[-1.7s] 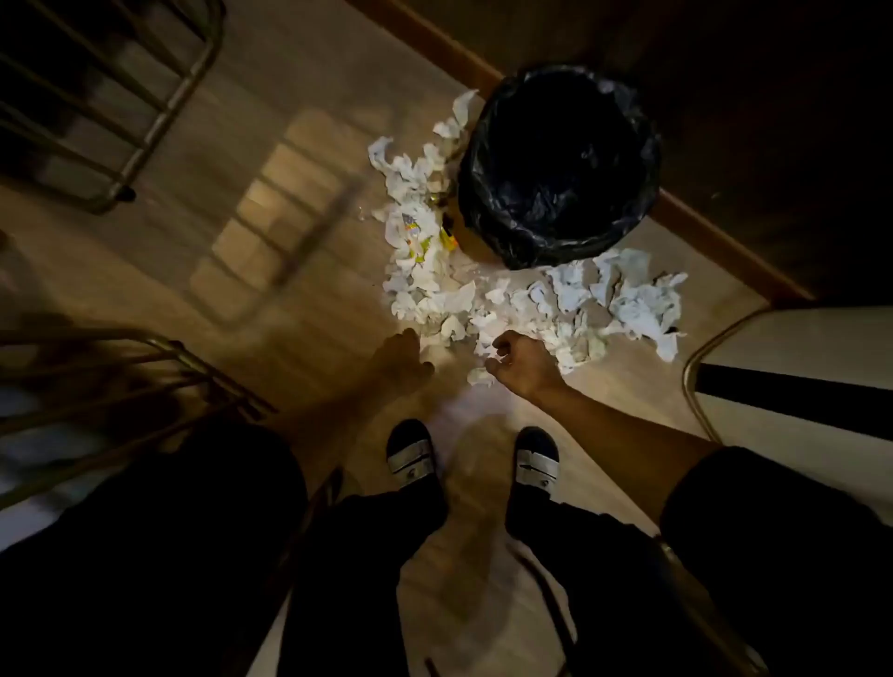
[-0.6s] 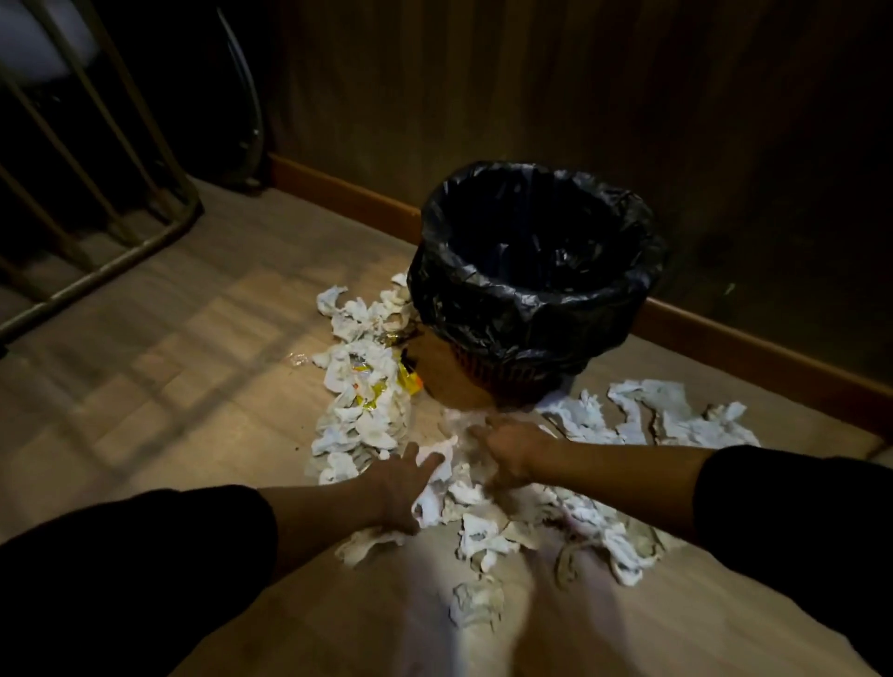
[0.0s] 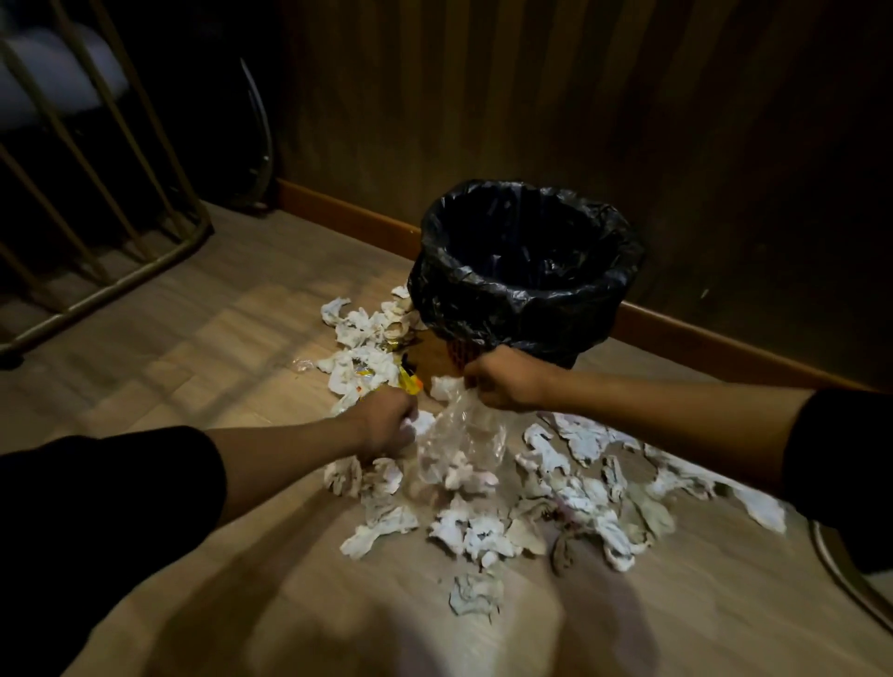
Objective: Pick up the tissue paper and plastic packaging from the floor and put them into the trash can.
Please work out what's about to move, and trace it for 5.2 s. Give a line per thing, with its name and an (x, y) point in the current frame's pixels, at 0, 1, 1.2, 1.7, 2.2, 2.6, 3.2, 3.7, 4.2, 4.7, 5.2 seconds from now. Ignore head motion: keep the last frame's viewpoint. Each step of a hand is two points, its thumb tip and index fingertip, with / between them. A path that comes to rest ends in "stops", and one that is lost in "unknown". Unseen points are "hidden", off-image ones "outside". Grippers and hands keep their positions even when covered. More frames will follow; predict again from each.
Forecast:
clear plastic packaging: (463, 440) (524, 275) (524, 275) (524, 275) (524, 275) (524, 275) (524, 275) (524, 275) (524, 275) hidden hidden
small white tissue wad: (421, 423) (525, 258) hidden hidden hidden hidden hidden hidden hidden hidden hidden
large bunch of white tissues: (614, 440) (614, 440) (614, 440) (614, 440) (699, 440) (694, 460) (680, 458) (684, 379) (704, 186) (569, 203) (534, 246)
bunch of crumpled tissues: (575, 500) (575, 500) (575, 500) (575, 500) (581, 504) (595, 500) (603, 510) (620, 420) (600, 209) (511, 245) (493, 264)
left hand: (407, 428)/(407, 423) (524, 244)/(524, 224) (557, 308)/(567, 301) (521, 460)/(535, 430) (540, 482)/(559, 450) (575, 457)/(585, 429) (586, 528)/(607, 512) (621, 428)/(630, 400) (619, 217)/(607, 177) (511, 219)/(510, 178) (577, 271)/(594, 265)
right hand: (486, 390)/(470, 388) (619, 249)/(615, 249) (647, 317)/(641, 320) (595, 450)/(566, 408) (636, 388)/(633, 373) (652, 442)/(648, 415) (677, 467)/(662, 431) (698, 359)/(697, 335) (734, 165)/(757, 129) (582, 176)/(592, 162) (677, 271)/(665, 270)

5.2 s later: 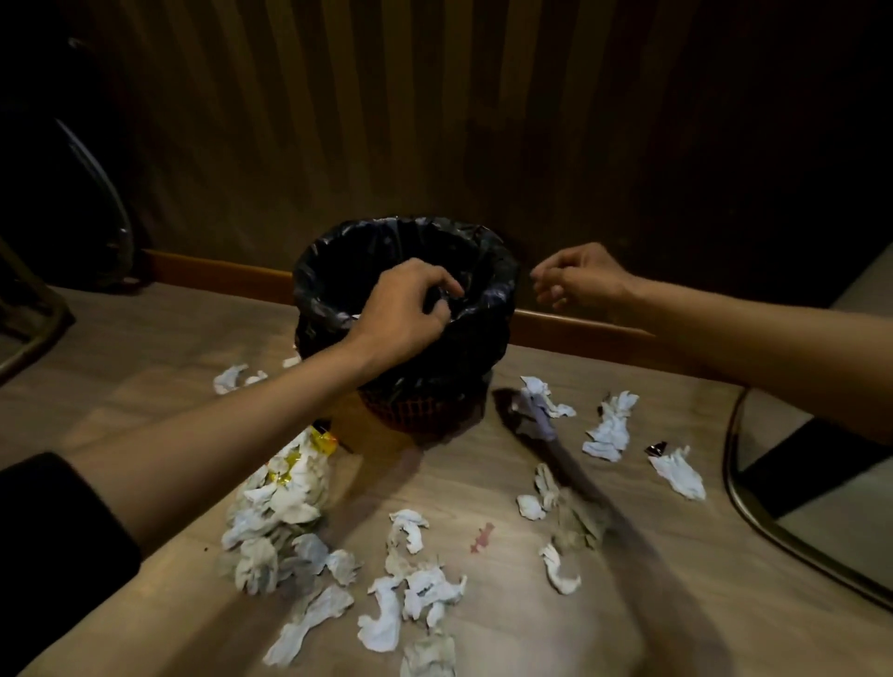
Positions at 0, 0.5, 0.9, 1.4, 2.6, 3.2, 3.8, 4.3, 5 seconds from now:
large bunch of white tissues: (416, 277) (397, 318) (397, 318) (397, 318) (397, 318) (397, 318) hidden hidden hidden
bunch of crumpled tissues: (380, 302) (369, 321) (369, 321) (369, 321) (369, 321) (369, 321) hidden hidden hidden
white tissue piece: (678, 472) (678, 472) (665, 469) (621, 427) (606, 406) (608, 391) (570, 281) (465, 260) hidden
long crumpled white tissue: (611, 426) (611, 426) (611, 426) (608, 437) (601, 407) (603, 390) (565, 281) (462, 259) hidden
beige and white tissue clump: (569, 514) (569, 514) (578, 523) (557, 501) (534, 453) (523, 460) (499, 335) (395, 275) hidden
twisted white tissue: (541, 405) (541, 405) (541, 405) (541, 405) (541, 405) (547, 444) (523, 324) (395, 249) hidden
left hand: (446, 299)/(462, 290) (547, 433)/(556, 421) (574, 578)/(615, 507) (568, 513)/(571, 512) (546, 466)/(537, 390) (537, 463)/(526, 435) (519, 340)/(498, 317) (400, 258)/(376, 265) (405, 367)/(407, 352)
right hand: (545, 279)/(536, 280) (652, 443)/(647, 425) (697, 494)/(658, 455) (628, 440)/(610, 408) (610, 425)/(607, 402) (603, 396)/(606, 389) (565, 288)/(565, 274) (462, 267)/(459, 247) (466, 366)/(452, 351)

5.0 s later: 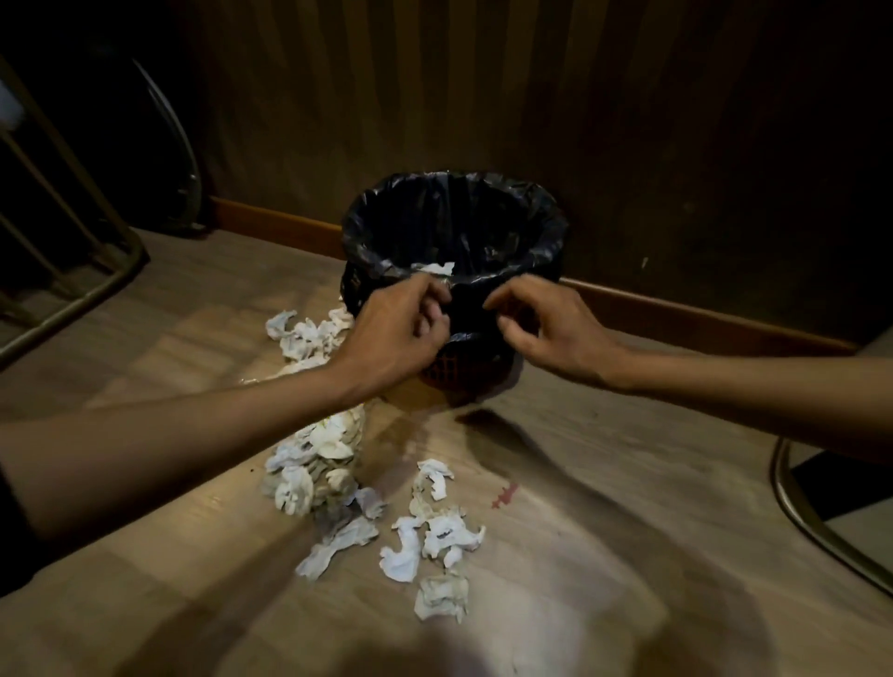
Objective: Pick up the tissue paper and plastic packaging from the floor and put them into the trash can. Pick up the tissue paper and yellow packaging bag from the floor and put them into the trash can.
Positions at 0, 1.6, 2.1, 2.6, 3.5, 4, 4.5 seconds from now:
handful of white tissues: (328, 516) (346, 516) (367, 525) (304, 512) (319, 460) (342, 512) (367, 569)
handful of stained tissues: (431, 486) (431, 486) (411, 514) (387, 547) (364, 442) (374, 441) (383, 436)
curved white tissue: (402, 551) (402, 551) (402, 551) (402, 551) (402, 551) (402, 551) (374, 593)
yellow packaging bag: (342, 395) (342, 395) (342, 395) (342, 395) (342, 395) (356, 421) (359, 428)
left hand: (443, 314)/(446, 300) (349, 538)/(335, 519) (356, 547)/(341, 521) (306, 538)/(266, 481) (296, 486)/(290, 459) unknown

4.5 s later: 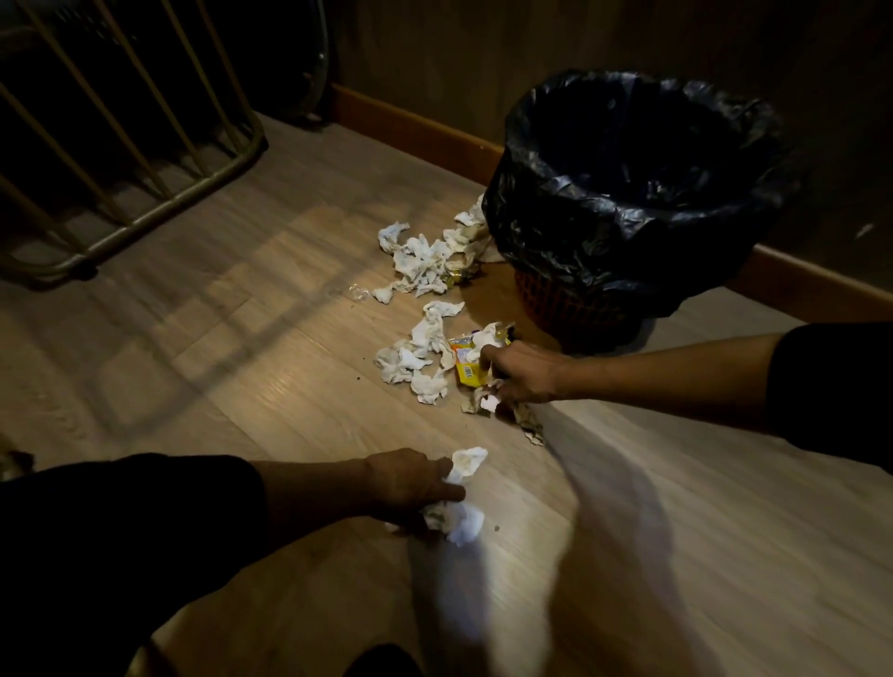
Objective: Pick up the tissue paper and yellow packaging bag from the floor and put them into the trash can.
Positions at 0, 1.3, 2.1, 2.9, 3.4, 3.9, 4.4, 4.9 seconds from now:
handful of white tissues: (455, 496) (548, 93) (548, 144) (576, 172) stops
handful of stained tissues: (495, 374) (636, 142) (618, 191) stops
curved white tissue: (465, 522) (566, 150) hidden hidden hidden hidden hidden hidden
yellow packaging bag: (470, 360) (455, 448) (455, 448) (456, 438) (447, 441) (434, 389) (404, 395) (384, 335)
strip of crumpled tissues: (421, 352) (421, 352) (421, 352) (421, 352) (421, 352) (423, 335) (445, 346) (451, 342)
left hand: (433, 537)/(460, 494) (587, 78)/(562, 68) (573, 127)/(573, 123) (428, 442)/(438, 411) (432, 448)/(424, 426) (428, 398)/(412, 391) (394, 388)/(392, 357) (381, 322)/(373, 305)
right hand: (496, 393)/(487, 367) (663, 110)/(673, 79) (656, 176)/(639, 174) (500, 404)/(487, 381) (483, 392)/(475, 387) (429, 338)/(427, 301) (472, 375)/(467, 357) (471, 353)/(477, 345)

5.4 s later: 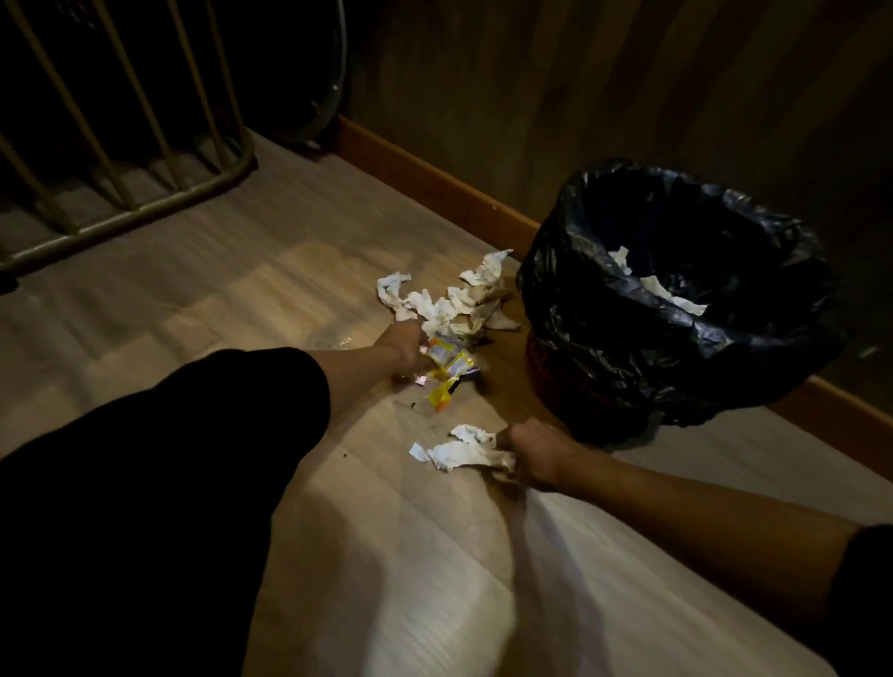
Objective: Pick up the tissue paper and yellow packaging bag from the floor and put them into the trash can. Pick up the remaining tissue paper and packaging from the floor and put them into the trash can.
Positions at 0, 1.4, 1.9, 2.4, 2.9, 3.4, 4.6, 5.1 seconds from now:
yellow packaging bag: (448, 367) (350, 386) (397, 308) (638, 134) (715, 169) (699, 296) stops
strip of crumpled tissues: (467, 449) (456, 458) (470, 333) (728, 213) (717, 303) (717, 303) hidden hidden
left hand: (433, 364)/(420, 353) (336, 393)/(330, 375) (391, 332)/(373, 325) (632, 176)/(620, 175) (764, 176)/(696, 174) (597, 198)/(589, 195) (314, 386)/(328, 347) (350, 363)/(349, 360)
right hand: (495, 472)/(505, 458) (465, 460)/(456, 452) (462, 344)/(470, 348) (748, 186)/(740, 198) (868, 194)/(878, 180) (727, 171)/(717, 175) (461, 366)/(462, 340) (429, 332)/(448, 306)

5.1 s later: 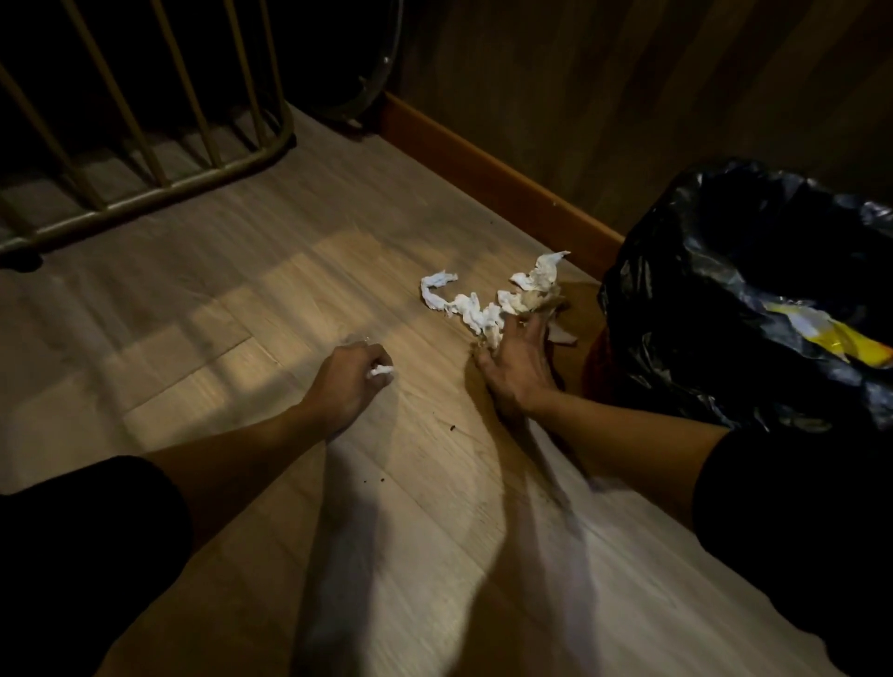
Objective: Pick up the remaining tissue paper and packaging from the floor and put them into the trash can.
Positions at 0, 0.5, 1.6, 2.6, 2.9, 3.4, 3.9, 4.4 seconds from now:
cluster of white tissue scraps: (460, 304) (460, 304) (460, 304) (420, 367) (428, 405) (397, 391) (360, 419) (352, 470)
white and brown tissue scraps: (537, 290) (513, 292) (443, 314) (473, 381) (480, 397) (496, 416) (449, 472) (432, 470)
left hand: (391, 375)/(390, 371) (414, 362)/(403, 332) (398, 324)/(387, 292) (436, 363)/(427, 369) (447, 444)/(459, 384) (405, 423)/(396, 410) (352, 458)/(336, 441) (343, 506)/(350, 485)
right hand: (481, 344)/(503, 315) (448, 339)/(469, 310) (437, 335)/(439, 314) (485, 425)/(481, 398) (499, 429)/(491, 393) (511, 435)/(501, 404) (447, 495)/(452, 469) (444, 487)/(423, 424)

